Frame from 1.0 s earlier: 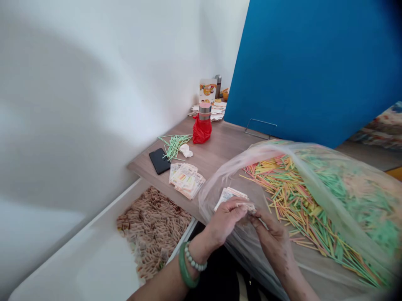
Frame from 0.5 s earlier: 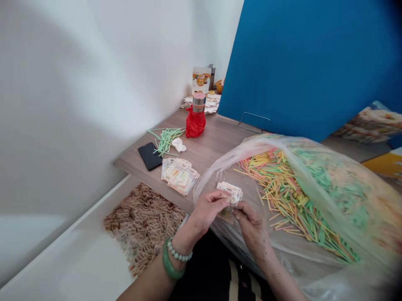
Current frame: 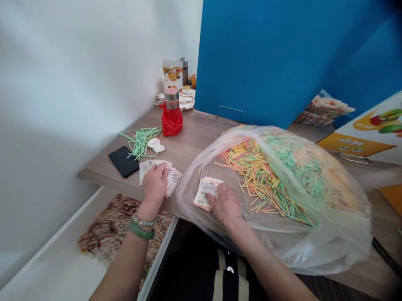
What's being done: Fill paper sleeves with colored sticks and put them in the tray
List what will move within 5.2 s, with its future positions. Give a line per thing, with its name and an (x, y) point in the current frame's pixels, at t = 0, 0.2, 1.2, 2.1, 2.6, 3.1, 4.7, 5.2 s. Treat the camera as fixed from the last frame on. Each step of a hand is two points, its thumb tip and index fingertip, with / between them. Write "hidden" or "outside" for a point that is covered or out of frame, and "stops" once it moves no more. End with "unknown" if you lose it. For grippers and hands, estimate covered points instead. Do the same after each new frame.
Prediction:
printed paper sleeve: (157, 170) (154, 170) (148, 171) stops
printed paper sleeve: (207, 192) (212, 190) (279, 221) (280, 223) (276, 230) (307, 253) (283, 276) (279, 274)
left hand: (166, 169)/(167, 167) (172, 171)/(170, 163) (244, 225)/(247, 229) (243, 227)/(243, 230) (244, 226)/(243, 231) (248, 228)/(245, 233) (243, 229)/(241, 230) (243, 229)/(241, 230)
right hand: (212, 194)/(219, 191) (216, 192)/(218, 186) (259, 203)/(254, 203) (255, 182)/(253, 178) (266, 199)/(258, 195) (262, 201)/(254, 197) (239, 184)/(239, 182) (246, 194)/(243, 191)

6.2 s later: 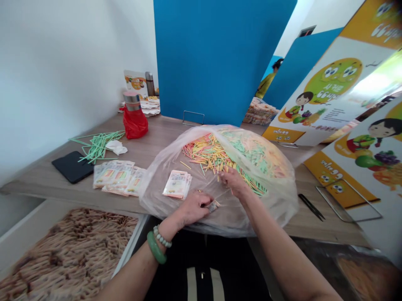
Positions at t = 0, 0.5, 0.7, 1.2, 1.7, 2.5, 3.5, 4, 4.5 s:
printed paper sleeve: (212, 206) (213, 204) (214, 201) (230, 213) (223, 213) (216, 205) (211, 196) (208, 192) (211, 191)
small bunch of colored sticks: (221, 175) (223, 179) (221, 181) (228, 192) (229, 185) (224, 179) (224, 182) (224, 184) (222, 188)
left hand: (212, 209)/(204, 212) (212, 207)/(206, 211) (210, 207)/(211, 208) (224, 219)/(225, 223) (227, 211)/(219, 213) (212, 200)/(209, 203) (217, 202)/(224, 208) (211, 190)/(211, 185) (213, 192)/(209, 199)
right hand: (217, 175)/(215, 177) (222, 181)/(219, 181) (220, 185)/(216, 182) (229, 181)/(228, 180) (229, 177)/(227, 179) (218, 181)/(219, 181) (216, 190)/(213, 192) (220, 185)/(217, 186) (214, 188)/(215, 196)

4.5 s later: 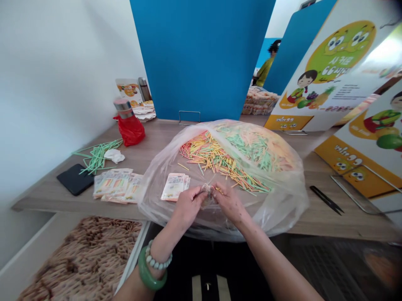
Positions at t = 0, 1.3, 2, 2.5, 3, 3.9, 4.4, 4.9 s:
printed paper sleeve: (207, 193) (197, 204) (199, 212) (197, 206) (201, 192) (191, 201) (105, 183) (104, 184)
small bunch of colored sticks: (219, 189) (221, 187) (202, 188) (199, 192) (204, 187) (192, 203) hidden hidden
left hand: (208, 193)/(205, 201) (201, 199)/(196, 204) (205, 202)/(199, 207) (206, 196)/(208, 200) (201, 185)/(203, 183) (193, 196)/(195, 199) (118, 176)/(116, 172) (173, 182)/(166, 184)
right hand: (210, 189)/(212, 198) (218, 180)/(218, 185) (205, 176)/(205, 181) (199, 183)/(196, 189) (208, 188)/(208, 189) (193, 204)/(191, 204) (210, 193)/(202, 193) (215, 189)/(210, 190)

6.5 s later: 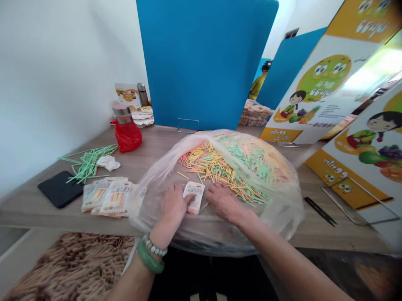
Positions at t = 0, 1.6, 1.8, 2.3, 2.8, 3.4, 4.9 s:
printed paper sleeve: (193, 197) (191, 197) (191, 197) (191, 197) (191, 197) (191, 197) (206, 208)
small bunch of colored sticks: hidden (207, 148) (213, 154) (233, 173) (229, 186) (225, 202) (224, 197)
left hand: (189, 193)/(182, 191) (183, 191)/(182, 195) (183, 191)/(182, 194) (187, 189)/(187, 188) (229, 200)/(230, 190) (187, 192)/(181, 197) (211, 203)/(200, 212)
right hand: (213, 198)/(206, 198) (206, 153)/(206, 153) (214, 159)/(211, 160) (231, 176)/(227, 176) (226, 199)/(218, 197) (224, 203)/(221, 206) (223, 199)/(218, 196)

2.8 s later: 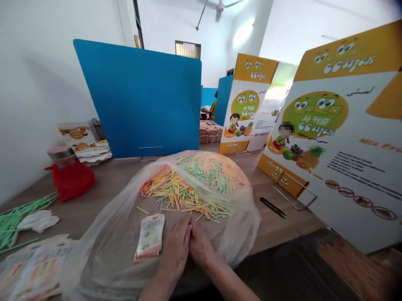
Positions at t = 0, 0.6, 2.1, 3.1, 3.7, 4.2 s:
printed paper sleeve: (150, 237) (150, 237) (160, 246) (157, 258) (161, 238) (48, 262)
small bunch of colored sticks: (188, 211) (185, 231) (181, 226) (160, 236) (161, 244) hidden
left hand: (189, 227)/(192, 215) (146, 232)/(139, 240) (166, 239)/(155, 254) (168, 246)/(170, 248) (157, 236)/(164, 236) (66, 248)/(72, 249)
right hand: (184, 228)/(178, 228) (184, 232)/(182, 237) (179, 229)/(175, 227) (164, 223)/(161, 232) (168, 231)/(169, 237) (148, 245)/(149, 250)

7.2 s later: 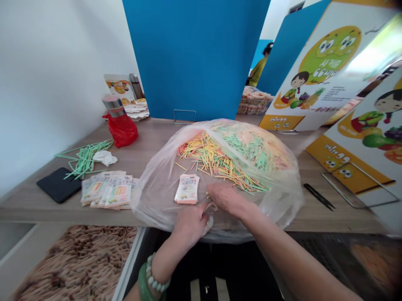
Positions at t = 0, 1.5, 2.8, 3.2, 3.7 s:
printed paper sleeve: hidden (202, 210) (199, 209) (205, 195) (220, 177)
small bunch of colored sticks: (209, 195) (228, 188) (202, 190) (208, 182) (221, 179)
right hand: (214, 195)/(210, 195) (224, 184)/(223, 189) (203, 186)/(202, 193) (205, 180)/(202, 183) (226, 179)/(224, 181)

